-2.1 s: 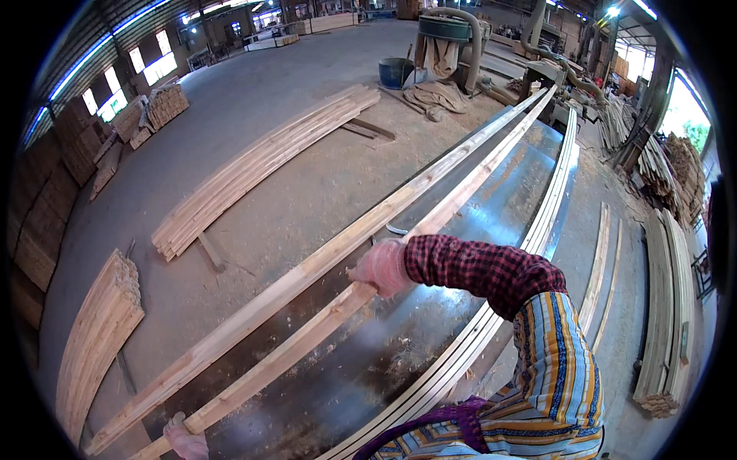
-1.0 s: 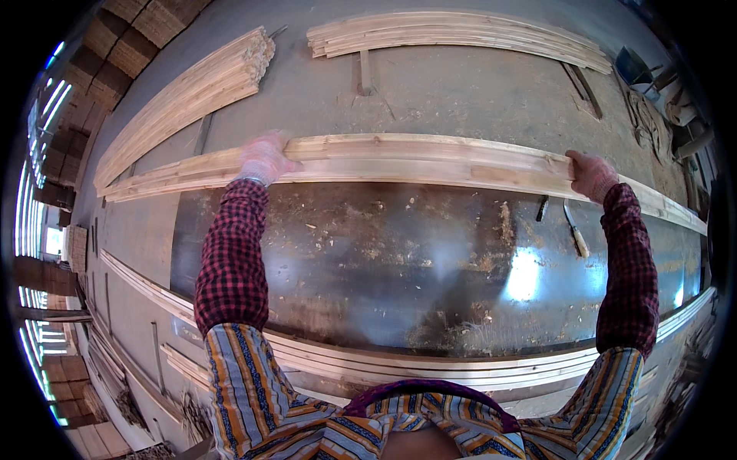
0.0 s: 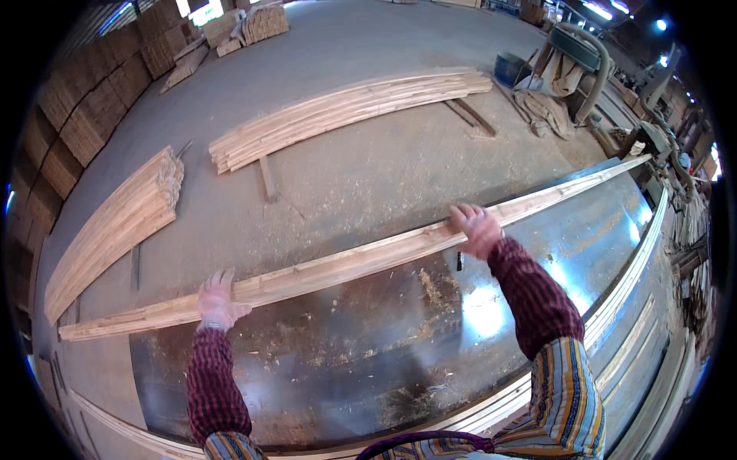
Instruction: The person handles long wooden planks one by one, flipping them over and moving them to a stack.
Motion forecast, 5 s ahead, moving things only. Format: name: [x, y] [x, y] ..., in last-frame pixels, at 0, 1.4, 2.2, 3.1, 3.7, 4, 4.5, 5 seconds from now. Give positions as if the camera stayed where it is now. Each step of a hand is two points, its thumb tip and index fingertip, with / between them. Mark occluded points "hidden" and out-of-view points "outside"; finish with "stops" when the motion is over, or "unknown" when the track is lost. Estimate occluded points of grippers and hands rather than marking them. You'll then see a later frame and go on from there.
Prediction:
bundle of pinkish wooden planks: [371, 255] [319, 387] stops
left hand: [248, 311]/[230, 275] [406, 439]/[385, 410] [413, 439]/[388, 411] [366, 413]/[361, 409] [405, 439]/[383, 411] [420, 434]/[399, 404] stops
right hand: [460, 251]/[455, 214] [491, 370]/[494, 368] [488, 373]/[491, 366] [524, 347]/[527, 343] [528, 346]/[530, 345] [535, 339]/[536, 337] [530, 331]/[534, 321] [531, 327]/[535, 321]

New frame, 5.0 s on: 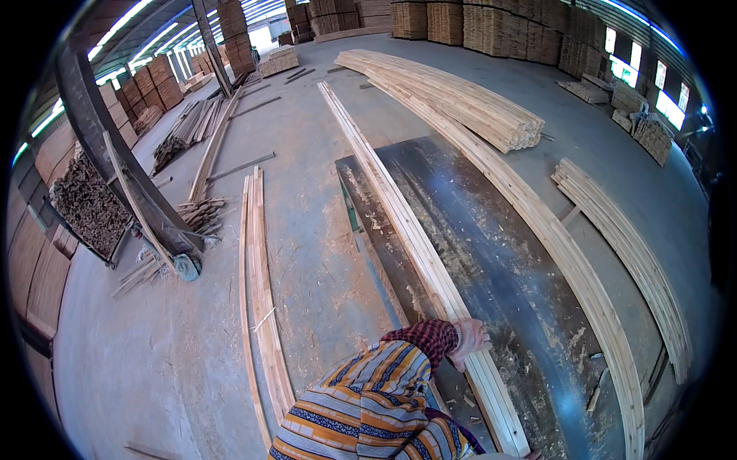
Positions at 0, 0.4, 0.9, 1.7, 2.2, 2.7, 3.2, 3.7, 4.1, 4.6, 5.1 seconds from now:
left hand: [459, 367]/[485, 341] [457, 367]/[484, 341] [460, 368]/[487, 343] [457, 366]/[485, 340] [458, 366]/[485, 340] [458, 366]/[484, 340] [456, 367]/[484, 341] [458, 367]/[485, 341] [461, 367]/[484, 342] [455, 367]/[480, 342] [445, 360]/[472, 331]
right hand: [534, 451]/[534, 458] [536, 449]/[538, 455] [535, 455]/outside [534, 449]/[537, 455] [534, 450]/[533, 457] [537, 447]/[537, 454] [533, 449]/[533, 454] [530, 448]/[534, 452] [534, 450]/[534, 457] [535, 447]/[536, 453] [532, 437]/[529, 442]

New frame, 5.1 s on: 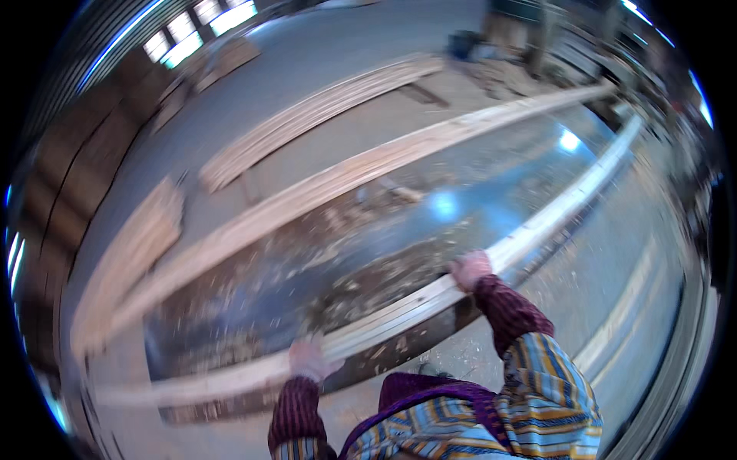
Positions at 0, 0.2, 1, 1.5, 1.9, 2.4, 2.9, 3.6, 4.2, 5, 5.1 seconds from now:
left hand: [344, 364]/[320, 332] [342, 365]/[317, 334] [345, 365]/[321, 335] [345, 365]/[320, 334] [344, 365]/[320, 335] [343, 364]/[318, 335] [351, 358]/[328, 329] [357, 362]/[336, 336] [343, 370]/[323, 341] [358, 366]/[335, 335] [358, 366]/[335, 336]
right hand: [452, 267]/[460, 267] [448, 266]/[460, 269] [450, 266]/[460, 269] [451, 266]/[461, 269] [450, 266]/[461, 269] [449, 267]/[461, 271] [459, 264]/[464, 264] [473, 267]/[470, 263] [453, 270]/[458, 272] [448, 274]/[456, 278] [448, 274]/[457, 278]

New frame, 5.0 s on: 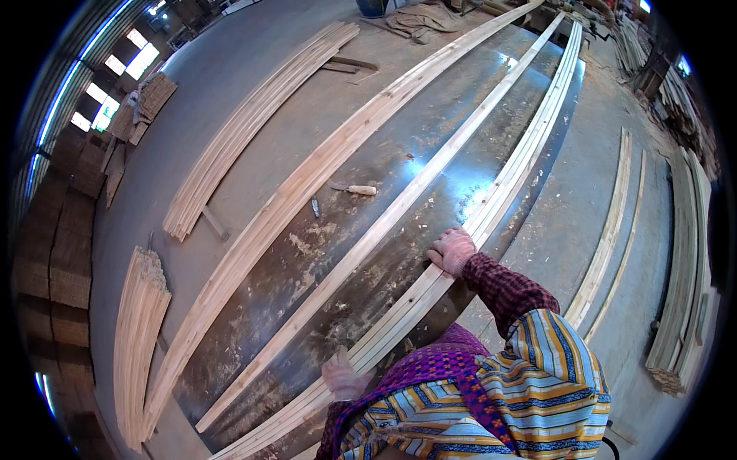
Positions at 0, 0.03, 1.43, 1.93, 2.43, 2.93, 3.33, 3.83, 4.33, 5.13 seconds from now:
bundle of pale wooden planks: [403, 314] [403, 314] [403, 314] [403, 314] [403, 314] [403, 314] [403, 314] [390, 327] [382, 345] [372, 373]
single long wooden plank: [389, 219] [389, 219] [389, 219] [389, 219] [341, 268] [370, 304] [393, 288] [366, 314] [336, 385] hidden
left hand: [375, 369]/[341, 348] [375, 369]/[342, 348] [366, 360]/[344, 345] [360, 361]/[347, 349] [347, 356]/[346, 354] [374, 367]/[343, 354] [365, 364]/[345, 352] [377, 376]/[341, 349] [378, 378]/[337, 351] [352, 397]/[329, 393]
right hand: [429, 254]/[439, 253] [430, 254]/[440, 253] [431, 255]/[441, 254] [430, 228]/[431, 211] [371, 273]/[363, 258] [366, 327]/[367, 322] [414, 283]/[413, 273] [415, 294]/[414, 276] [440, 319]/[400, 285] [432, 312]/[414, 308]

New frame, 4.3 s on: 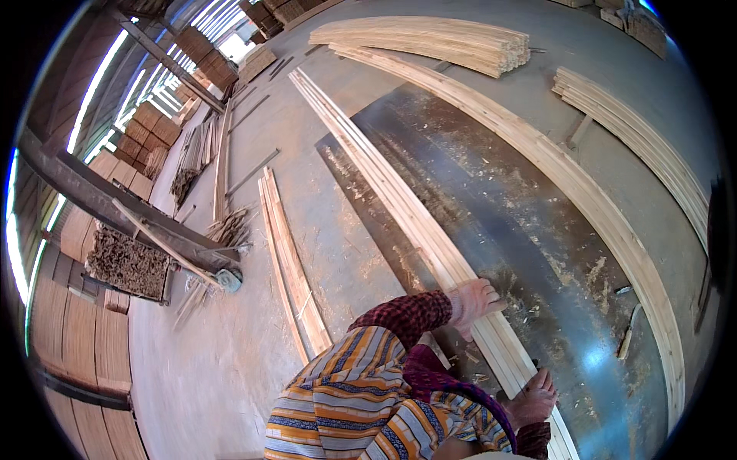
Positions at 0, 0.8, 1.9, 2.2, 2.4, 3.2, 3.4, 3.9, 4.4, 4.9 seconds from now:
bundle of pale wooden planks: [502, 348] [461, 363] [424, 319] [337, 264] [293, 223] [271, 116] [273, 103] [281, 68] [288, 41] [296, 29]
left hand: [469, 338]/[503, 299] [458, 314]/[458, 283] [436, 279]/[444, 283] [368, 229]/[383, 235] [328, 198]/[346, 202] [300, 127]/[310, 128] [295, 112]/[305, 114] [293, 81]/[301, 85] [297, 61]/[304, 64] [299, 51]/[305, 52]
right hand: [503, 401]/[546, 369] [517, 399]/[532, 390] [512, 369]/[517, 363] [458, 325]/[467, 321] [413, 287]/[425, 286] [341, 143]/[352, 147] [330, 134]/[341, 138] [322, 98]/[329, 106] [317, 61]/[321, 66] [319, 46]/[323, 51]

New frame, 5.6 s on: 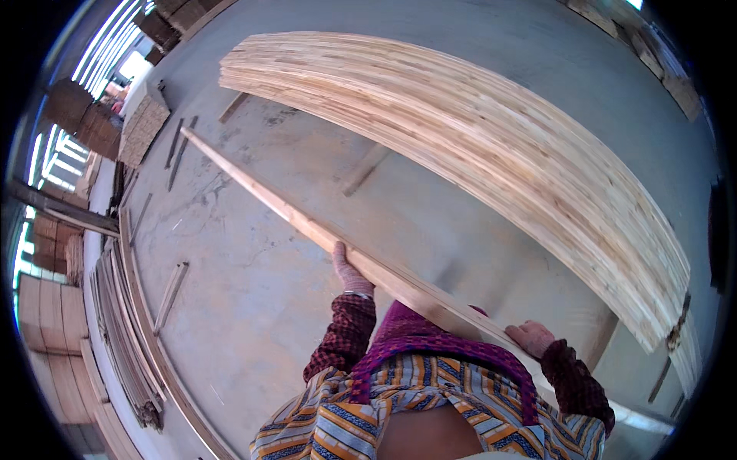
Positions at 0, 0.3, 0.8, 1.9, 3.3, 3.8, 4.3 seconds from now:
bundle of pale wooden planks: [432, 302] [422, 281] [408, 193] [372, 143] [421, 189] [430, 190] [458, 174]
left hand: [338, 244]/[353, 239] [328, 207]/[343, 206] [340, 139]/[350, 146] [330, 117]/[334, 123] [400, 154]/[406, 171] [404, 157]/[407, 165] [400, 150]/[396, 161]
right hand: [508, 336]/[511, 339] [544, 331]/[544, 342] [513, 265]/[514, 263] [430, 180]/[438, 185] [453, 223]/[452, 226] [444, 227]/[441, 230] [470, 207]/[469, 215]

